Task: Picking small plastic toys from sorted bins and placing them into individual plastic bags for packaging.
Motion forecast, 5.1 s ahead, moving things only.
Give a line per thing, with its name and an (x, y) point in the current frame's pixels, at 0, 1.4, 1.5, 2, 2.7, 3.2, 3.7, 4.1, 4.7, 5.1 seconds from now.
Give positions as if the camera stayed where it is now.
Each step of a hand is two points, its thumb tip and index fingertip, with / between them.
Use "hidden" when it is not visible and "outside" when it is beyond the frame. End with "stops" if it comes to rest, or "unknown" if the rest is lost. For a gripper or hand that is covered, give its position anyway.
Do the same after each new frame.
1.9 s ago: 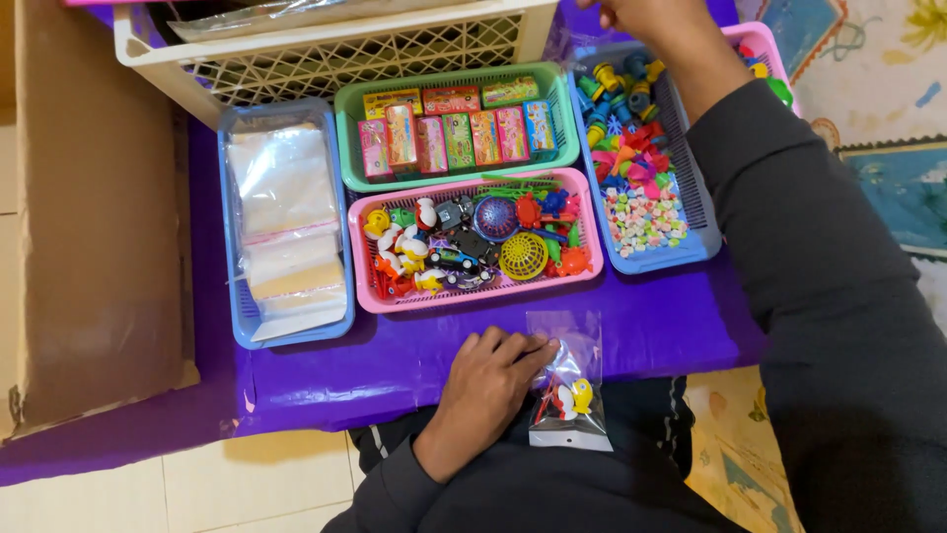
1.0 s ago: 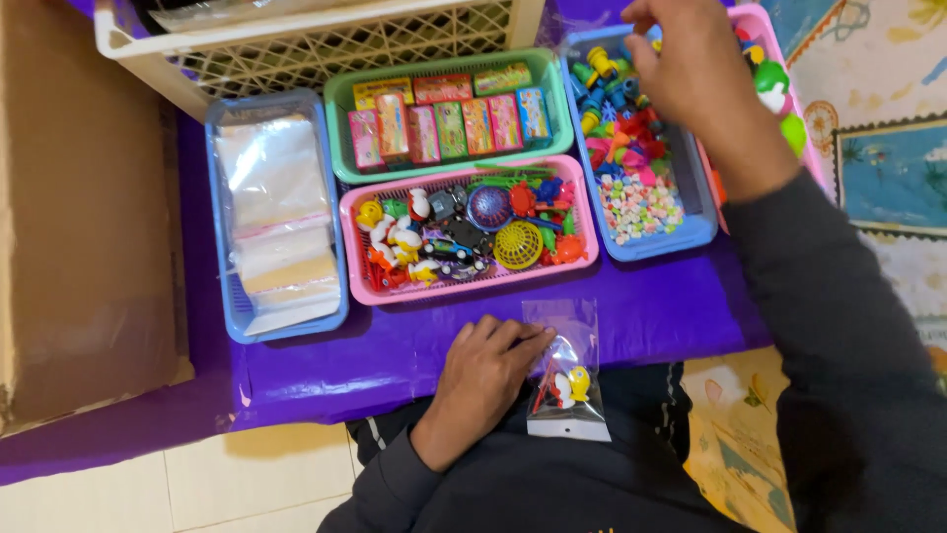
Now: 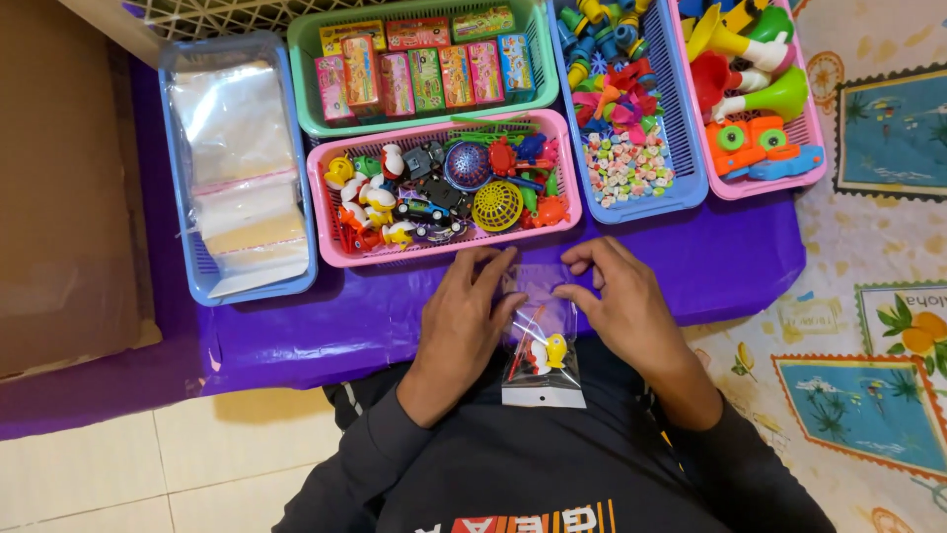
left hand: (521, 295)/(513, 255) (515, 290)/(508, 263) (514, 290)/(509, 268) (508, 286)/(518, 286) (510, 296)/(514, 292) (511, 302)/(509, 298) (509, 301)/(508, 299) (510, 303)/(509, 297) (504, 302)/(506, 295) (502, 305)/(504, 297)
right hand: (559, 292)/(567, 258) (568, 282)/(561, 272) (567, 283)/(561, 273) (568, 285)/(557, 279) (572, 290)/(558, 287) (573, 297)/(561, 292) stops

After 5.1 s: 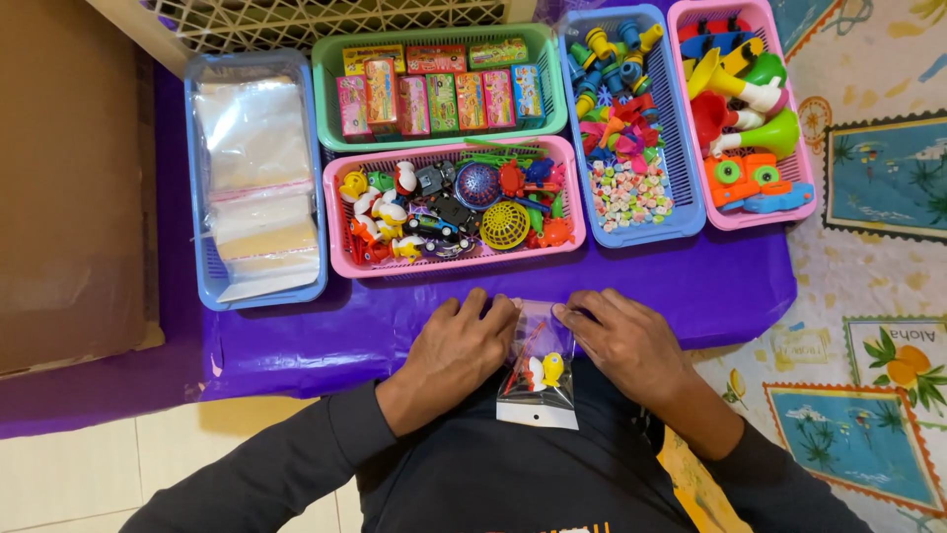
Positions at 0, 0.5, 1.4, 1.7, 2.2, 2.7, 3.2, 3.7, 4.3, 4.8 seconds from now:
clear bag filled with small toys: (537, 364) (539, 363) (538, 364) (536, 365) (537, 365) (520, 361) (433, 357) (381, 351) (12, 121) (4, 277)
left hand: (507, 321)/(508, 313) (500, 328)/(508, 314) (488, 336)/(511, 312) (484, 342)/(511, 311) (480, 342)/(509, 312) (482, 334)/(473, 300) (380, 349)/(378, 332) (24, 329)/outside (91, 423)/(56, 442) (137, 373)/(128, 360)
right hand: (569, 322)/(564, 318) (584, 321)/(565, 318) (593, 324)/(567, 321) (576, 320)/(542, 307) (561, 322)/(548, 303) (517, 322)/(515, 295) (407, 334)/(406, 329) (305, 351)/(289, 333) outside (393, 284)/(399, 264)

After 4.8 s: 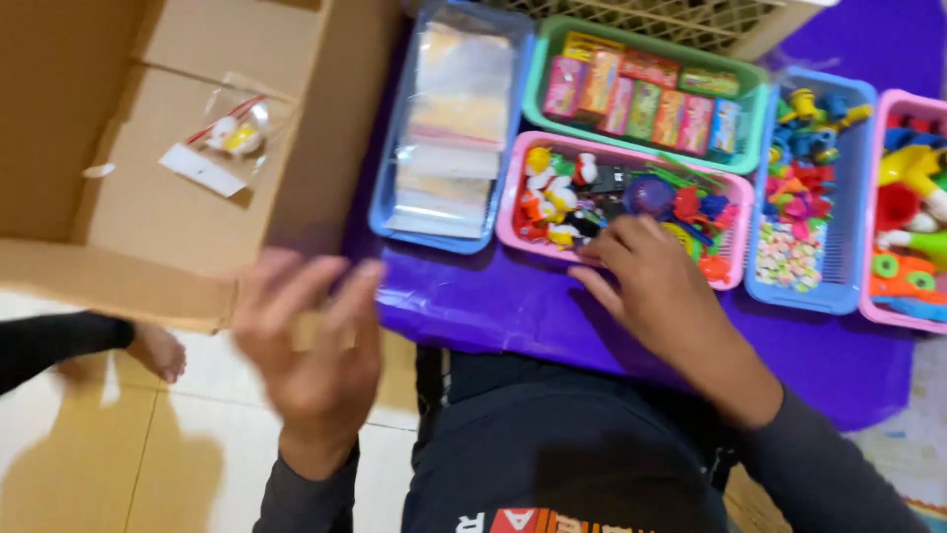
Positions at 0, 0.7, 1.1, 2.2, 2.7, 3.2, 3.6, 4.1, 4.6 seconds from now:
pink basket of toy cars, ducks and tops: (624, 210) (619, 272) (630, 251) (642, 222) stops
small black lighter-like item: hidden (532, 168) (527, 200) (515, 276) (637, 311) (767, 233) (662, 253) hidden hidden
left hand: (369, 273)/(374, 259) (442, 257)/(471, 230) (527, 182)/(550, 159) (518, 316)/(517, 295) (616, 329)/(621, 316) (570, 263)/(576, 260) (631, 264)/(644, 234) (611, 267)/(628, 260) (577, 264)/(586, 248)
right hand: (569, 267)/(582, 250) (630, 333)/(630, 331) (635, 315)/(646, 313) (637, 282)/(650, 278) (653, 319)/(643, 301) (770, 242)/(779, 214) (683, 264)/(687, 236) (715, 251)/(708, 235) (723, 255)/(720, 243)

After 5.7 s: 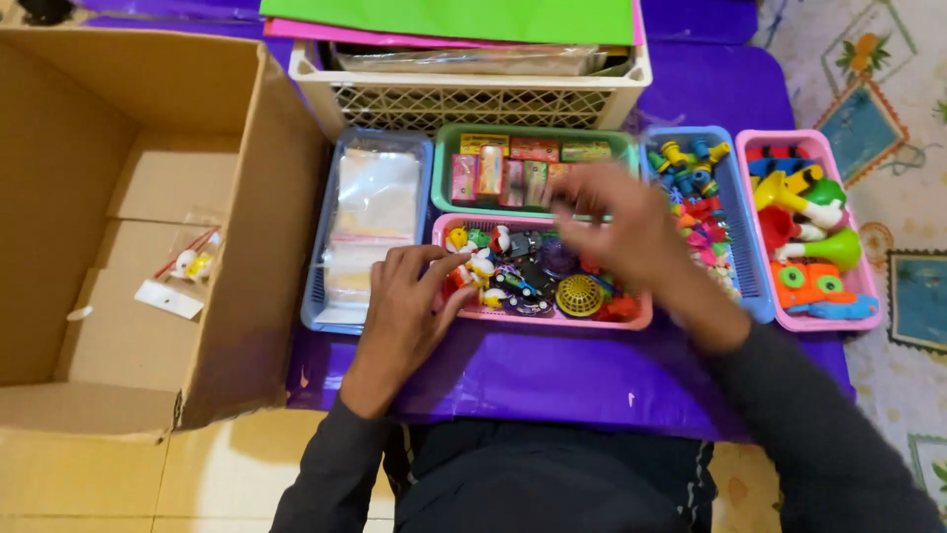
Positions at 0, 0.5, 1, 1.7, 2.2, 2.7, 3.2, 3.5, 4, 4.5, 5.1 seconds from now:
left hand: (472, 290)/(467, 257) (488, 289)/(473, 223) (488, 290)/(477, 246) (461, 281)/(446, 249) (456, 278)/(450, 244) (454, 276)/(447, 243) (392, 310)/(389, 288) (249, 386)/(161, 358) (233, 399)/(237, 371) (214, 399)/(197, 362) (343, 267)/(350, 251)
right hand: (554, 211)/(551, 190) outside (556, 77)/(569, 65) (658, 312)/(653, 290) (788, 302)/(776, 281) (777, 298)/(762, 287) (616, 280)/(603, 272) (476, 304)/(459, 295) (260, 282)/(248, 290) (374, 264)/(374, 268) (381, 254)/(391, 252)

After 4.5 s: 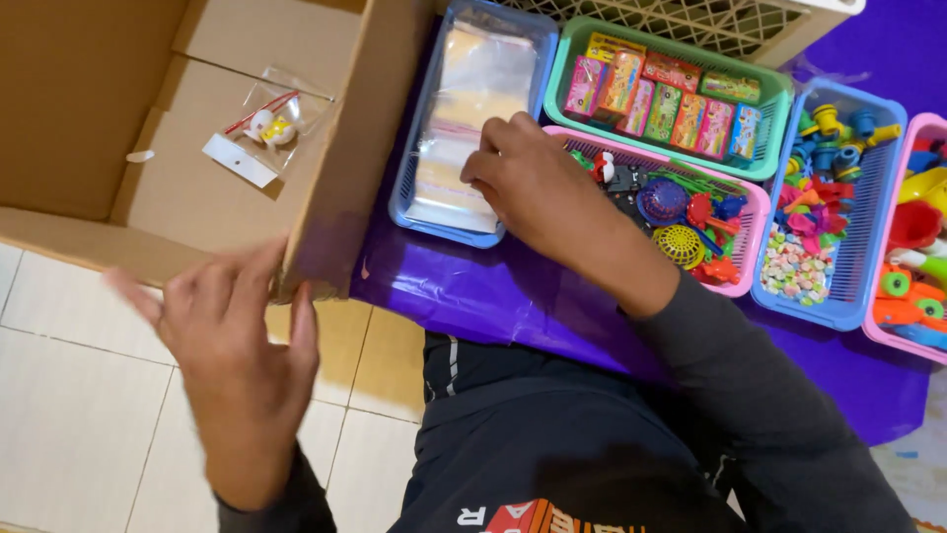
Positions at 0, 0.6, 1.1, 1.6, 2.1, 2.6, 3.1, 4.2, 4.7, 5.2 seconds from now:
empty clear plastic bag: hidden hidden hidden hidden hidden hidden hidden (499, 105) (505, 68) (479, 80)
left hand: (296, 286)/(287, 243) (440, 171)/(454, 154) (457, 143)/(463, 123) (443, 140)/(464, 134) (465, 135)/(463, 135) (463, 119)/(463, 121) (464, 115)/(466, 118) (491, 116)/(487, 112) (444, 89)/(456, 63) (448, 118)/(443, 73)
right hand: (474, 175)/(471, 179) (478, 166)/(490, 166) (499, 152)/(500, 146) (514, 143)/(487, 158) (509, 149)/(482, 151) (481, 140)/(481, 132) (480, 132)/(491, 139) (530, 95)/(530, 82) (556, 63)/(560, 61) (465, 119)/(487, 113)

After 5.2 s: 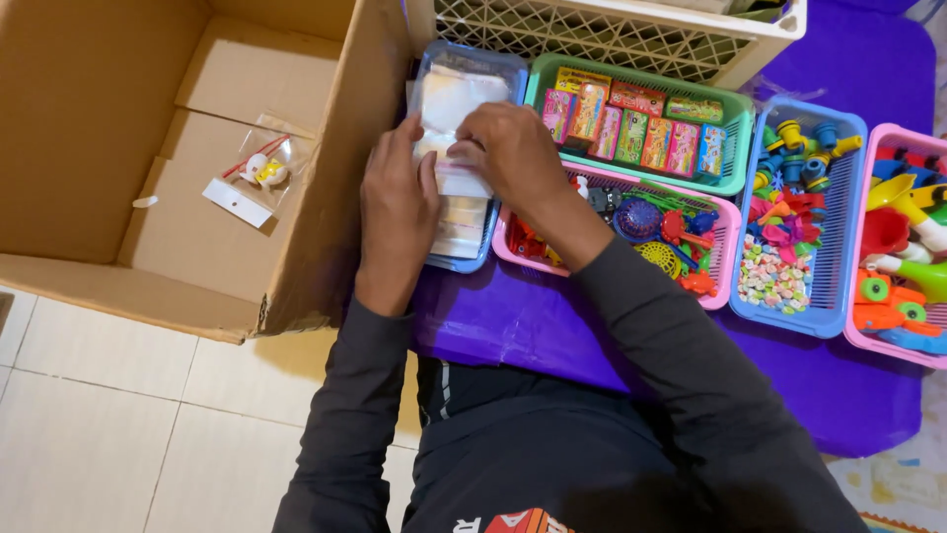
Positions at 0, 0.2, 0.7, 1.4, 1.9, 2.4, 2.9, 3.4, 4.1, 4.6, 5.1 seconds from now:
empty clear plastic bag: (456, 118) (453, 126) (468, 127) (680, 336) (673, 331) (681, 350) (671, 350) (671, 349) (639, 330) (528, 330) (536, 330)
left hand: (427, 155)/(420, 115) (429, 157)/(418, 111) (438, 150)/(440, 147) (528, 207)/(540, 180) (665, 362)/(662, 339) (668, 365)/(662, 334) (648, 355)/(650, 317) (653, 350)/(660, 311) (635, 360)/(593, 246) (550, 300)/(517, 240) (556, 292)/(540, 253)
right hand: (446, 154)/(466, 147) (470, 153)/(473, 155) (487, 121)/(490, 130) (726, 328)/(724, 321) (707, 352)/(700, 338) (705, 368)/(714, 356) (706, 361)/(702, 349) (691, 362)/(701, 340) (667, 380)/(655, 326) (536, 381)/(524, 333) (542, 377)/(524, 336)

